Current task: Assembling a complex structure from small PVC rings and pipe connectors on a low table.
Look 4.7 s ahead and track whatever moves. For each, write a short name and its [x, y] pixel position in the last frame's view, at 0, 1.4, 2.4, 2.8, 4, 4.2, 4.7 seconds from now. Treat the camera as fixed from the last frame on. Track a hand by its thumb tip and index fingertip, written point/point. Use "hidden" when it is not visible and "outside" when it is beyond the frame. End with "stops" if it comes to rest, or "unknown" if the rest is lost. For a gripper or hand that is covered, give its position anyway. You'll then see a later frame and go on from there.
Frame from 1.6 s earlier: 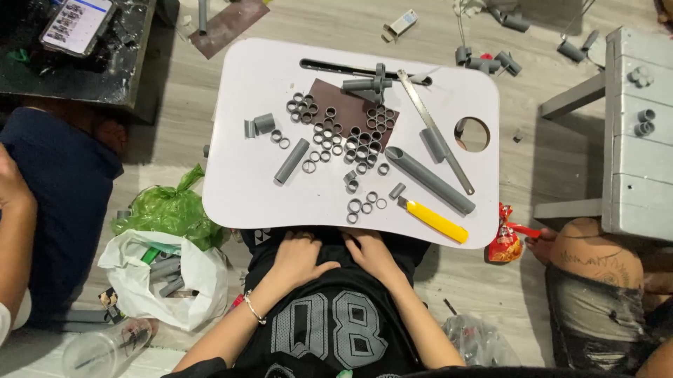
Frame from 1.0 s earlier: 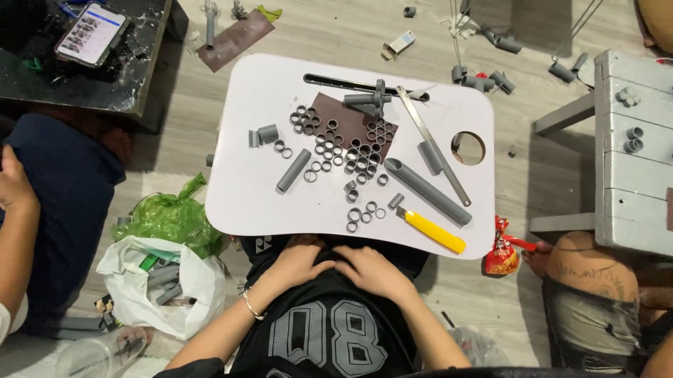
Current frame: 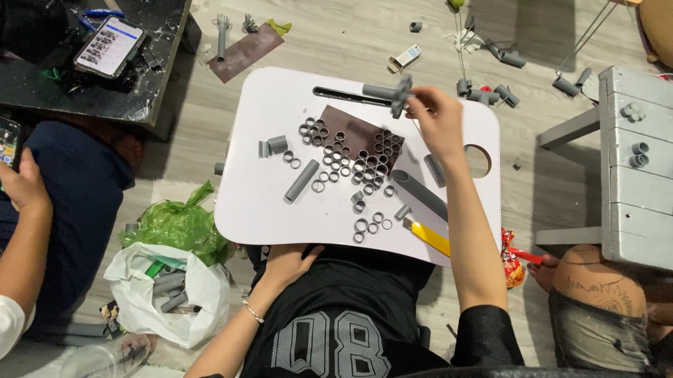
gray pipe with ring-flower collar: [393, 94] [327, 221] [324, 208] [318, 209] [335, 207] stops
left hand: [330, 233]/[313, 238] [302, 206]/[319, 200] [305, 214]/[309, 209] [327, 225]/[315, 196] [328, 216]/[324, 203] [330, 215]/[325, 201] [330, 213]/[329, 205]
right hand: [410, 99]/[410, 89] [342, 226]/[345, 214] [335, 205]/[335, 204] [341, 219]/[316, 201] [355, 192]/[355, 173] [346, 202]/[346, 185] [339, 214]/[335, 198]

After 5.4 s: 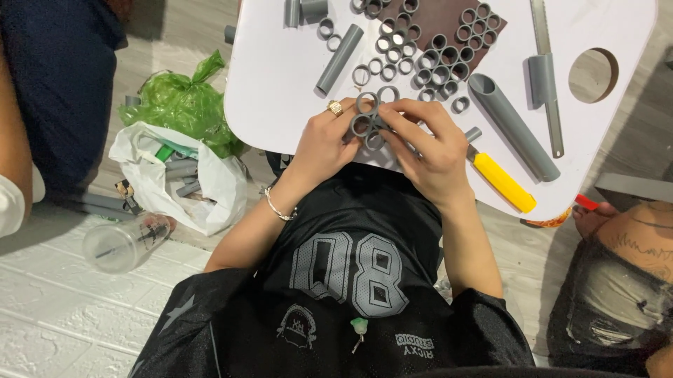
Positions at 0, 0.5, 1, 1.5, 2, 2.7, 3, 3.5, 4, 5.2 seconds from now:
gray pipe with ring-flower collar: [374, 118] [372, 112] [373, 111] [373, 118] [376, 139] [381, 188] [386, 183] [392, 176] [389, 159] [369, 128]
left hand: [368, 127]/[370, 114] [371, 121]/[363, 123] [375, 121]/[367, 115] [377, 124]/[373, 111] [348, 146]/[386, 119] [362, 201]/[391, 149] [378, 196]/[394, 155] [396, 199]/[406, 151] [387, 156]/[400, 141] [358, 98]/[370, 86]
right hand: [386, 121]/[377, 108] [388, 113]/[380, 98] [432, 105]/[438, 84] [431, 117]/[438, 95] [385, 151]/[389, 128] [396, 214]/[402, 118] [400, 199]/[386, 127] [402, 195]/[394, 116] [403, 161]/[382, 117] [404, 154]/[409, 136]

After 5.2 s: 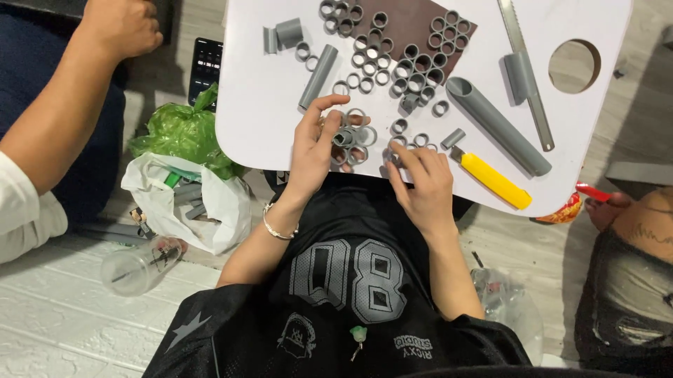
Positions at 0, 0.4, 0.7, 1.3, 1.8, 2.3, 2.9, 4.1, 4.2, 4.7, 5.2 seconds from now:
small gray PVC ring: [399, 127] [399, 127] [399, 127] [397, 139] [396, 135] [395, 136] [375, 145] [357, 140] [357, 140] [354, 140] [364, 143]
left hand: [335, 110]/[348, 99] [357, 136]/[355, 107] [362, 147]/[363, 124] [348, 140]/[357, 125] [358, 151]/[350, 115] [348, 139]/[353, 118] [350, 143]/[359, 129] [352, 146]/[362, 128] stops
right hand: [390, 159]/[392, 142] [394, 155]/[398, 139] [400, 142]/[411, 122] [405, 129]/[407, 124] [383, 138]/[403, 118] [388, 142]/[402, 125] [370, 154]/[378, 133] [358, 147]/[359, 124] [357, 147]/[358, 124] [344, 151]/[357, 127] [356, 149]/[363, 131]

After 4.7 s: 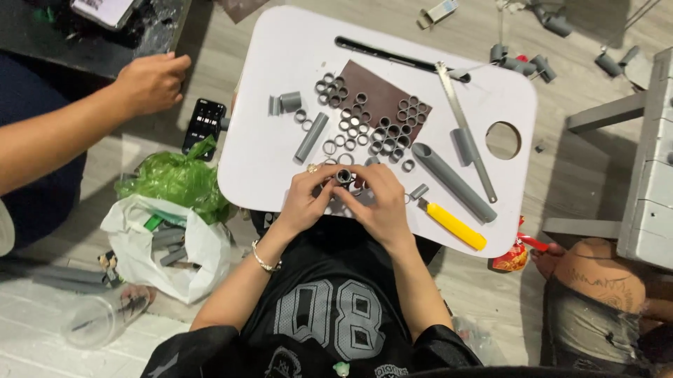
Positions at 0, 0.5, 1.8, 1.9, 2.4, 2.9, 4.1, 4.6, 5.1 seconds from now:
gray pipe with ring-flower collar: [339, 181] [344, 182] [336, 185] [335, 185] [333, 182] [325, 183] [325, 177] stops
small gray PVC ring: [344, 175] [351, 177] [350, 183] [349, 183] [363, 176] hidden hidden hidden [371, 184]
left hand: [336, 180]/[347, 174] [337, 181]/[350, 172] [343, 192]/[347, 178] [344, 192]/[347, 177] [338, 191]/[339, 174] [333, 190]/[333, 172] [328, 186]/[325, 143] [330, 176]/[326, 139] [332, 187]/[320, 146]
right hand: [334, 186]/[345, 166] [344, 184]/[350, 169] [342, 188]/[346, 170] [341, 189]/[346, 171] [359, 183]/[364, 168] [360, 184]/[362, 171] [365, 191]/[372, 176] [379, 184]/[379, 176] [388, 188]/[386, 174]

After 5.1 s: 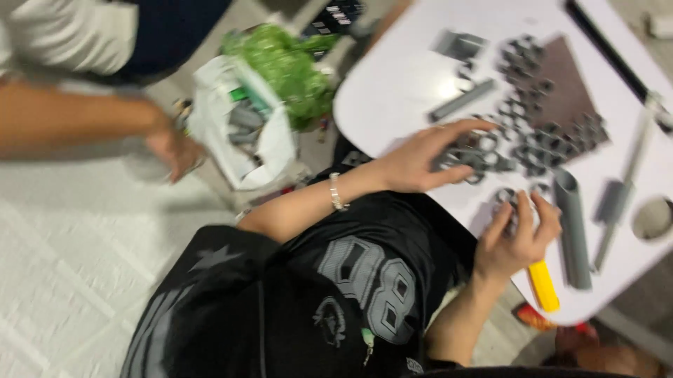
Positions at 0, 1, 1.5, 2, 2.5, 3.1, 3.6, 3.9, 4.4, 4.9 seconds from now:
gray pipe with ring-flower collar: [469, 155] [450, 156] [458, 158] [470, 165] [466, 171] [466, 166] [465, 165] [462, 162] [460, 164] [474, 177]
small gray PVC ring: [506, 196] [506, 196] [511, 195] [512, 178] [499, 171] hidden hidden hidden hidden hidden
left hand: [466, 174]/[489, 127] [449, 163]/[465, 148] [454, 165]/[472, 152] [465, 179]/[485, 156] [460, 191]/[492, 152] [451, 189]/[481, 150] [459, 189]/[486, 128] [457, 199]/[488, 129] [452, 201]/[488, 128] [470, 210]/[502, 156]
right hand: [507, 205]/[518, 193] [523, 220]/[531, 209] [486, 198]/[510, 188] [484, 184]/[510, 171] [472, 175]/[496, 156] [474, 175]/[490, 156] [479, 168]/[495, 172] [481, 167]/[498, 176] [479, 179]/[483, 168] [491, 191]/[501, 171]

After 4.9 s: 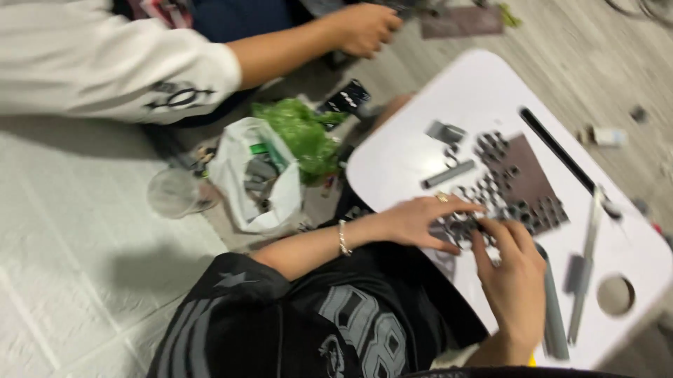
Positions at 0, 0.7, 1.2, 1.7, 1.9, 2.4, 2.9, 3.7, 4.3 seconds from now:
gray pipe with ring-flower collar: [460, 227] [463, 224] [457, 219] [452, 219] [450, 213] [455, 216] [463, 222] [464, 216] [466, 216]
left hand: [458, 256]/[483, 210] [456, 246]/[479, 202] [450, 237]/[478, 195] [443, 232]/[471, 194] [436, 230]/[472, 196] [437, 228]/[468, 193] [454, 219]/[464, 196] [465, 201]/[477, 198] [467, 205]/[478, 199]
right hand: [475, 238]/[481, 221] [485, 276]/[493, 262] [480, 273]/[493, 267] [474, 250]/[495, 241] [455, 224]/[481, 207] [461, 223]/[475, 209] [492, 228]/[502, 217] [486, 213]/[480, 194] [486, 215]/[481, 196]

